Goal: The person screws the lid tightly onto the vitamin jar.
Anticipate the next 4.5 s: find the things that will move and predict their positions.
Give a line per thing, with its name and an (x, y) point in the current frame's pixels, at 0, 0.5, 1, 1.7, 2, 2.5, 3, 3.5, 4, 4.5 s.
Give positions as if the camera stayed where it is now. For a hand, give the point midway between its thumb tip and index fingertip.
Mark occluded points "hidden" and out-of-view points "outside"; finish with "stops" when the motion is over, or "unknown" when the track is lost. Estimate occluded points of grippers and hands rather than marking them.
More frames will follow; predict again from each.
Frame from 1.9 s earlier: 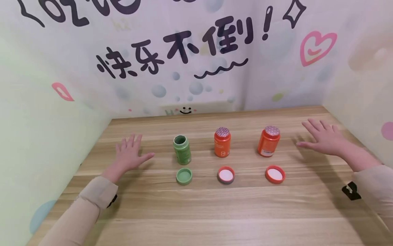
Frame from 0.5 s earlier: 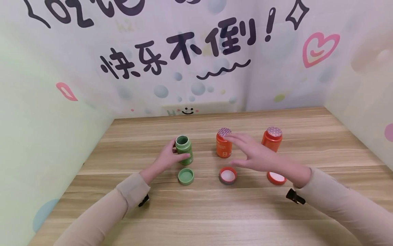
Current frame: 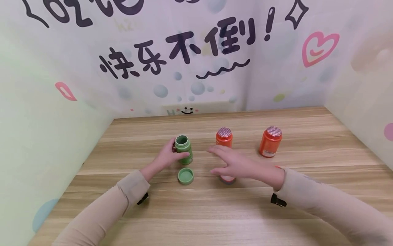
green vitamin jar: (184, 150) (184, 150) (183, 149) (182, 148) (182, 148) (182, 150) (194, 161) (209, 177) (219, 182) (219, 182)
green lid: (185, 176) (185, 176) (184, 177) (185, 179) (189, 179) (203, 168) (223, 161) (234, 160) (238, 161) (236, 164)
right hand: (208, 161) (194, 169) (183, 180) (183, 179) (187, 178) (200, 169) (218, 163) (229, 161) (232, 162) (231, 165)

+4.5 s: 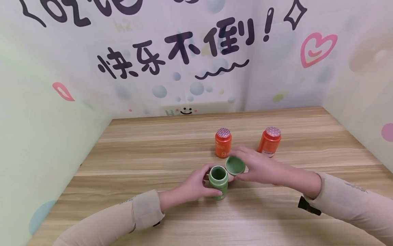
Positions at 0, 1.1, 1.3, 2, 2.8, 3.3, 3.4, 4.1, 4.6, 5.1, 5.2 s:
green lid: (236, 165) (223, 166) (221, 166) (220, 168) stops
right hand: (231, 166) (221, 168) (218, 169) (216, 174) (217, 171) (215, 169) (213, 169) (222, 171) (222, 170) (216, 172) (216, 172)

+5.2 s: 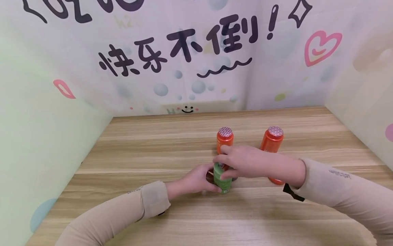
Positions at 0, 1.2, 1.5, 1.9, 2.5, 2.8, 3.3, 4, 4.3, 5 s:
right hand: (218, 171) (222, 172) (222, 172) (219, 173) (219, 170) (217, 168) (225, 168) (221, 171) (222, 170) (217, 170)

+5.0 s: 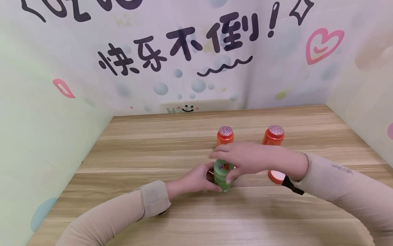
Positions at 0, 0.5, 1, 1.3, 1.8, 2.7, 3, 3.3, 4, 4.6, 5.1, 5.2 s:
green vitamin jar: (223, 180) (224, 181) (223, 181) (223, 182) (224, 181) (223, 180) (215, 171) (202, 154) (179, 140) stops
green lid: (223, 167) (223, 168) (223, 169) (223, 169) (222, 169) (222, 166) (213, 158) (199, 142) (177, 128) stops
left hand: (222, 180) (223, 179) (223, 179) (223, 179) (223, 180) (223, 179) (215, 171) (202, 157) (179, 142) (178, 144) (174, 129) (173, 123)
right hand: (218, 170) (224, 169) (223, 169) (222, 171) (222, 172) (225, 163) (231, 162) (230, 165) (229, 171) stops

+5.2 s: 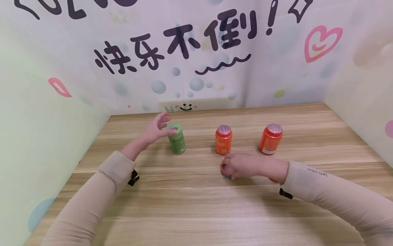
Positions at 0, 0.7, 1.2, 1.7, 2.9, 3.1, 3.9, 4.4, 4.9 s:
orange vitamin jar with foil seal: (223, 140) (223, 140) (223, 140) (223, 140) (209, 153) (208, 157) (206, 166) stops
left hand: (171, 122) (213, 129) (221, 135) (224, 137) (210, 149) (209, 154) (208, 162) stops
right hand: (227, 172) (227, 172) (226, 172) (226, 172) (226, 172) (226, 172) (226, 173) (226, 172) (225, 163)

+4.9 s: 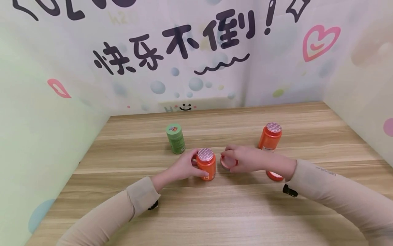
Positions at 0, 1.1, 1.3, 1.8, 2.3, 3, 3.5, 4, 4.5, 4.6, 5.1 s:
gray lid with orange rim: (228, 162) (218, 150) (214, 151) (208, 155) (206, 156) (205, 157) (205, 157) (205, 155) stops
right hand: (225, 163) (213, 151) (210, 152) (204, 158) (201, 157) (201, 159) (201, 159) (201, 158) (199, 156) (199, 155) (200, 151)

